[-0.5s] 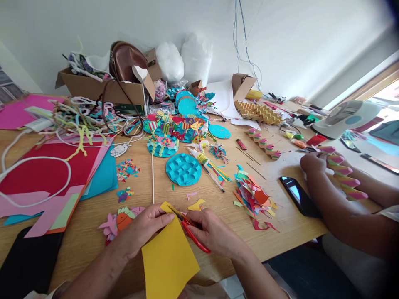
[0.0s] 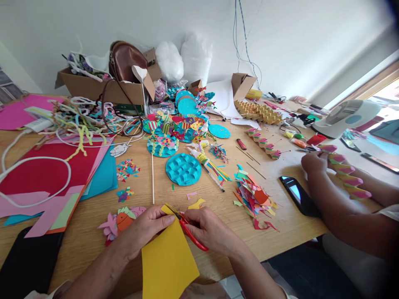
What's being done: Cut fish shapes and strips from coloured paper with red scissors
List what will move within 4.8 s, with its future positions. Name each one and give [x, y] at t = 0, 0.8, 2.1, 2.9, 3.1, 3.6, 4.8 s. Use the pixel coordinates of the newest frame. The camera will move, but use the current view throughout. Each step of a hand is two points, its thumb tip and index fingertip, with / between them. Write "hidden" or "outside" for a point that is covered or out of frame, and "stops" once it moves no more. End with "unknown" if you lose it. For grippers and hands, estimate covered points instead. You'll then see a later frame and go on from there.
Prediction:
yellow paper sheet: [168, 262] [177, 256] [176, 256] [175, 255] [175, 253] [178, 250] [177, 238]
red scissors: [186, 227] [226, 218] [232, 217] [230, 214] stops
thin yellow paper strip: hidden hidden hidden [217, 199] [218, 200] [222, 168] [220, 171]
left hand: [180, 217]/[182, 218] [177, 214]/[176, 219] [179, 218]/[178, 222] [176, 217]/[177, 220] [176, 216]/[176, 222] [178, 216]/[177, 220] [179, 218]/[173, 224]
right hand: [184, 226]/[192, 235] [222, 217]/[225, 223] [230, 216]/[230, 216] [223, 205]/[223, 207] [221, 203]/[220, 205] [229, 176]/[227, 180] [204, 220]/[206, 227]

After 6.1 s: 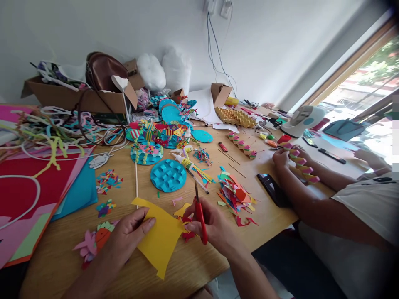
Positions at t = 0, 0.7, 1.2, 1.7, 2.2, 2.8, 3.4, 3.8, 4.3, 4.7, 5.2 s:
yellow paper sheet: [160, 237] [148, 231] [149, 229] [148, 228] [149, 231] [150, 231] [151, 243] [151, 242] [151, 246] [150, 246] [148, 252]
red scissors: [199, 213] [195, 226] [198, 242] [188, 234] [186, 235] [187, 235] [183, 236] [182, 235] [179, 235] stops
left hand: [160, 220]/[155, 227] [152, 214]/[144, 222] [151, 212]/[145, 220] [149, 211]/[144, 219] [151, 214]/[145, 221] [151, 214]/[144, 222] [154, 218]/[153, 221] [153, 218]/[151, 222] [157, 221]/[151, 226] stops
right hand: [185, 227]/[190, 215] [189, 226]/[196, 230] [194, 234]/[199, 242] [187, 231]/[191, 238] [184, 233]/[188, 238] [185, 234]/[193, 242] [183, 237]/[191, 244] [183, 235]/[191, 244] [180, 236]/[188, 242] [179, 236]/[189, 242] [176, 239]/[187, 243]

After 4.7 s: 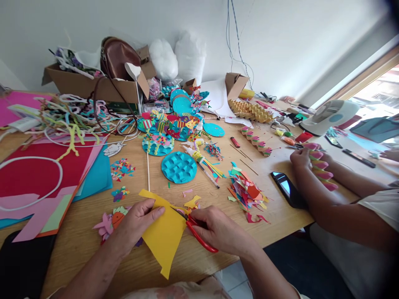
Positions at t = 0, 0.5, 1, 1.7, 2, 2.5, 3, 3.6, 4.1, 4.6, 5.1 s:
yellow paper sheet: [164, 233] [161, 238] [162, 240] [163, 244] [163, 246] [162, 250] [162, 251] [162, 254] [162, 254] [164, 254] [163, 259]
red scissors: [193, 226] [192, 226] [189, 227] [188, 228] [186, 228] [184, 228] [183, 225] [182, 225] [182, 225] [181, 225] [179, 225]
left hand: [169, 209]/[160, 216] [168, 209]/[163, 215] [171, 212]/[165, 217] [168, 209]/[164, 217] [170, 210]/[166, 220] [171, 213]/[167, 221] [170, 213]/[168, 220] [168, 212]/[169, 213] [166, 209]/[168, 212] [167, 211]/[166, 215] [168, 214]/[171, 215]
right hand: [191, 227]/[201, 234] [188, 229]/[199, 234] [188, 226]/[190, 233] [186, 226]/[186, 233] [184, 226]/[185, 234] [183, 227]/[181, 232] [181, 225]/[183, 234] [180, 224]/[180, 232] [180, 225]/[183, 233] [180, 225]/[185, 232] [177, 226]/[181, 232]

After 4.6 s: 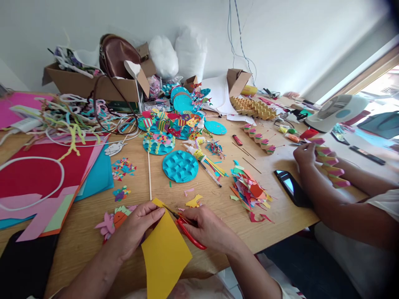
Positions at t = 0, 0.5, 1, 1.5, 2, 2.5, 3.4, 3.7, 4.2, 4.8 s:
yellow paper sheet: [165, 255] [164, 259] [165, 260] [166, 261] [169, 255] [171, 251] [173, 221] [175, 228] [175, 227] [175, 235]
red scissors: [183, 225] [180, 225] [180, 225] [179, 224] [182, 224] [188, 218] [228, 220] [232, 213] stops
thin yellow paper strip: hidden hidden hidden hidden [175, 209] [167, 208] [178, 208] [195, 214] [186, 207] [213, 164]
left hand: [168, 211]/[168, 215] [169, 214]/[172, 215] [171, 216]/[171, 220] [173, 216]/[174, 219] [169, 211]/[173, 214] [173, 210]/[176, 210] [163, 203]/[165, 199] [165, 204]/[168, 202] [165, 203]/[167, 201] [168, 205]/[168, 206]
right hand: [181, 225]/[186, 232] [179, 226]/[182, 232] [177, 225]/[181, 232] [176, 223]/[179, 230] [177, 220]/[179, 227] [184, 222]/[189, 225] [233, 222]/[237, 231] [216, 214]/[212, 210] [204, 213]/[203, 222] [221, 164]/[218, 172]

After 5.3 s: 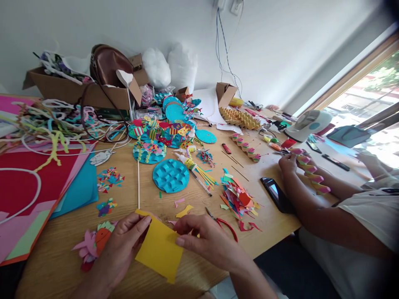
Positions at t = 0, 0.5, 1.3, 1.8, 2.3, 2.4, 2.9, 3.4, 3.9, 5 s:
yellow paper sheet: [160, 249] [160, 241] [161, 237] [155, 248] [148, 232] [148, 231] [150, 232] [150, 235] [149, 237] [153, 248]
red scissors: [221, 223] [221, 223] [212, 231] [184, 226] [194, 248] [192, 247] [189, 246] [189, 248] [189, 244] [183, 246]
left hand: [156, 219]/[156, 218] [160, 224]/[157, 229] [158, 219]/[155, 226] [161, 222]/[155, 225] [151, 212]/[148, 215] [151, 213]/[148, 215] [153, 215]/[147, 222] [155, 216]/[149, 221] [153, 216]/[148, 222] [158, 224]/[153, 228]
right hand: [178, 235]/[176, 237] [202, 228]/[203, 233] [201, 242]/[200, 233] [171, 233]/[182, 228] [191, 243]/[195, 249] [189, 243]/[194, 248] [187, 241]/[193, 246] [187, 242]/[192, 248] [188, 243]/[196, 250] [182, 244]/[190, 253]

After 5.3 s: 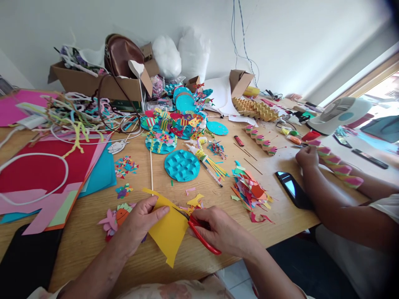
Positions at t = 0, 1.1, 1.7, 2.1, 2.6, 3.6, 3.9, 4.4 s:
yellow paper sheet: [168, 230] [167, 242] [168, 237] [168, 242] [169, 245] [172, 234] [156, 216] [142, 232]
red scissors: [195, 227] [193, 226] [193, 225] [191, 227] [190, 228] [197, 227] [225, 222] [233, 223]
yellow paper offcut strip: hidden [165, 200] [165, 197] [169, 201] [171, 203] [183, 211] stops
left hand: [172, 208]/[165, 211] [174, 213]/[171, 214] [171, 207]/[169, 213] [174, 209]/[173, 216] [176, 213]/[173, 221] [173, 209]/[176, 211] [153, 196]/[153, 196] [127, 222]/[136, 221]
right hand: [191, 228]/[200, 235] [191, 225]/[197, 233] [191, 224]/[196, 233] [189, 225]/[192, 234] [186, 225]/[193, 235] [192, 223]/[199, 235] [221, 219]/[228, 229] [235, 224]/[237, 230]

